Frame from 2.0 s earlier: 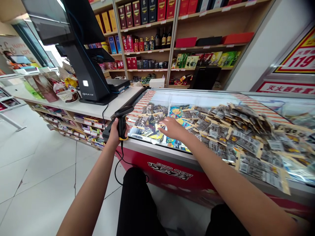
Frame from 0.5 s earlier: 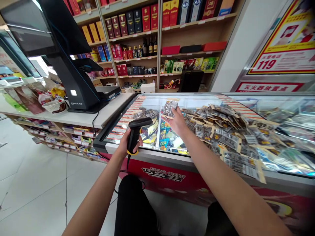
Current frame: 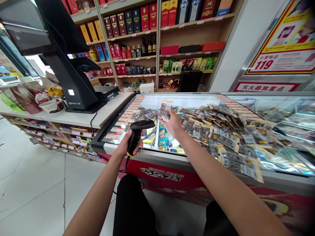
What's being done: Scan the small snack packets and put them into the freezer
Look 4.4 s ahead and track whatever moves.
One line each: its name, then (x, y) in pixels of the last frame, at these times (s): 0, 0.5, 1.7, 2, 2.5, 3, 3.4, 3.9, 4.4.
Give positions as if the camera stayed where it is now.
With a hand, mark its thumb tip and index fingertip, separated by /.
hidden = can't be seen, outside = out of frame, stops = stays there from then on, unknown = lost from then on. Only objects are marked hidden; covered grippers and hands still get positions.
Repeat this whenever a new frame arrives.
black and yellow barcode scanner: (137, 132) (111, 126) (112, 127) (113, 126) (130, 128) (135, 129) stops
small brown snack packet: (165, 109) (157, 116) hidden hidden hidden hidden hidden hidden hidden
small brown snack packet: hidden hidden hidden (173, 110) (166, 111) (166, 119) stops
left hand: (132, 130)/(143, 136) (107, 123)/(116, 126) (109, 124)/(117, 132) (109, 123)/(119, 129) (127, 125)/(136, 129) (131, 126)/(138, 135) (131, 126)/(139, 132) stops
right hand: (169, 107)/(164, 104) (158, 116)/(158, 117) (171, 118)/(180, 113) (169, 115)/(175, 105) (162, 116)/(166, 110) (162, 118)/(160, 116) (163, 118)/(162, 111) (162, 118)/(161, 112) (162, 119)/(165, 118)

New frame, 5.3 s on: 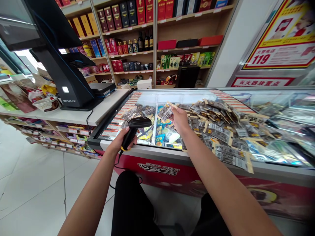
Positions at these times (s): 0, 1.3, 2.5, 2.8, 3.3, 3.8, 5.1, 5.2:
black and yellow barcode scanner: (134, 129) (118, 120) (131, 126) (131, 126) (131, 125) (134, 128) (119, 121) (119, 121)
small brown snack packet: (165, 112) (141, 115) hidden hidden hidden hidden hidden hidden
small brown snack packet: hidden hidden hidden (184, 119) (175, 120) (166, 108) (138, 121) (137, 121)
left hand: (130, 126)/(137, 135) (112, 119)/(123, 126) (127, 124)/(136, 129) (127, 124)/(137, 128) (127, 124)/(136, 128) (128, 126)/(138, 132) (113, 117)/(125, 123) (113, 117)/(125, 123)
right hand: (169, 105)/(169, 109) (143, 115)/(145, 116) (183, 125)/(196, 119) (180, 124)/(187, 111) (180, 128)/(172, 111) (168, 106)/(167, 105) (139, 128)/(139, 121) (136, 128)/(137, 121)

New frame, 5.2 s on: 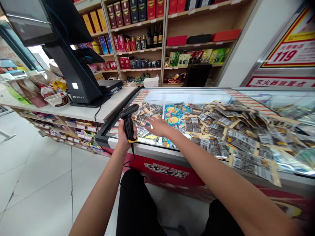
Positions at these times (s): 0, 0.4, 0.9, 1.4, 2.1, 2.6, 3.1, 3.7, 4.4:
black and yellow barcode scanner: (128, 119) (130, 120) (137, 122) (143, 126) (133, 120) stops
small brown snack packet: hidden hidden (185, 117) (176, 107) (171, 115) (152, 121) hidden hidden hidden
left hand: (123, 115)/(133, 122) (126, 117)/(135, 122) (134, 120)/(142, 124) (138, 123)/(144, 133) (129, 118)/(140, 122) (129, 117)/(139, 123) (129, 117)/(139, 122) stops
right hand: (144, 127)/(145, 120) (181, 118)/(185, 115) (181, 122)/(186, 114) (179, 105)/(175, 101) (170, 112)/(170, 113) (155, 123)/(155, 118) (158, 119)/(159, 110) (183, 120)/(186, 119) (182, 109)/(174, 111)

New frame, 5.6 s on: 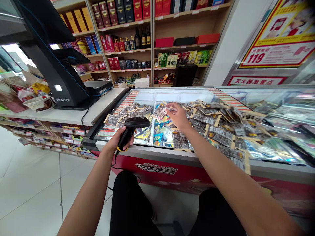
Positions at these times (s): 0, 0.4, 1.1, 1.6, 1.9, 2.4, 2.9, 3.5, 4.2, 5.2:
black and yellow barcode scanner: (132, 129) (133, 131) (116, 121) (117, 121) (117, 121) (120, 123) (123, 125) (132, 129) (118, 120) (120, 122)
small brown snack packet: (162, 111) (163, 112) (150, 118) (136, 125) hidden hidden hidden hidden hidden hidden
small brown snack packet: hidden hidden hidden hidden hidden (177, 135) (163, 113) (164, 111) (136, 109) hidden
left hand: (126, 126)/(137, 134) (127, 126)/(137, 135) (110, 117)/(124, 122) (111, 118)/(124, 123) (112, 119)/(124, 123) (114, 120)/(126, 124) (118, 123)/(130, 128) (126, 125)/(136, 133) (113, 118)/(125, 125) (115, 121)/(127, 124)
right hand: (165, 109)/(165, 107) (166, 110)/(165, 108) (152, 120)/(153, 112) (138, 134)/(135, 127) (139, 133)/(136, 124) (174, 139)/(179, 127) (164, 110)/(164, 110) (164, 108)/(165, 109) (136, 110)/(136, 109) (201, 112)/(212, 104)

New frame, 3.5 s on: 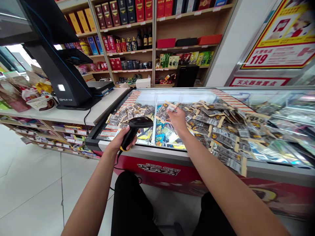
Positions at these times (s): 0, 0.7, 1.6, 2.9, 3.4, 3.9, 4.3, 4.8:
black and yellow barcode scanner: (135, 129) (121, 120) (123, 122) (129, 125) (134, 127) (119, 120) (120, 121) (123, 121)
small brown snack packet: (166, 111) (138, 109) hidden hidden hidden hidden hidden hidden
small brown snack packet: hidden hidden (213, 108) (163, 105) (160, 111) (156, 111) (136, 110) hidden
left hand: (129, 126)/(139, 134) (116, 118)/(127, 125) (118, 121)/(129, 124) (123, 123)/(134, 129) (129, 124)/(136, 135) (114, 120)/(125, 125) (115, 119)/(126, 127) (119, 120)/(129, 123)
right hand: (166, 109)/(167, 110) (139, 110)/(139, 109) (204, 113)/(215, 105) (162, 105)/(165, 104) (162, 107)/(161, 108) (153, 115)/(156, 108) (136, 110)/(139, 108) (189, 106)/(193, 102)

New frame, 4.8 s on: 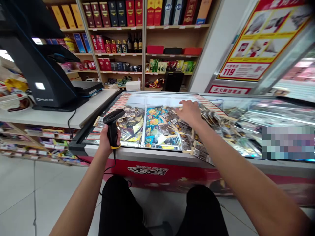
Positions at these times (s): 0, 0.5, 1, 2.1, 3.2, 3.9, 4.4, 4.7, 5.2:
black and yellow barcode scanner: (113, 124) (119, 128) (120, 129) (108, 124) (115, 124) (117, 126) (117, 127) (120, 128) (120, 129)
small brown snack packet: hidden (190, 106) (164, 107) (149, 112) hidden hidden hidden hidden hidden
small brown snack packet: hidden hidden hidden hidden hidden (186, 97) (157, 114) (155, 116) (154, 117)
left hand: (109, 123)/(119, 126) (115, 125)/(123, 131) (115, 128)/(126, 134) (103, 124)/(116, 125) (109, 124)/(120, 128) (113, 123)/(123, 129) (111, 126)/(123, 130) (113, 127)/(126, 132) (114, 127)/(126, 133)
right hand: (176, 109)/(179, 106) (190, 109)/(194, 106) (165, 106)/(167, 107) (146, 116)/(148, 111) (180, 107)/(185, 104) (184, 98)/(187, 95) (153, 114)/(156, 118) (151, 117)/(155, 120) (151, 117)/(156, 120)

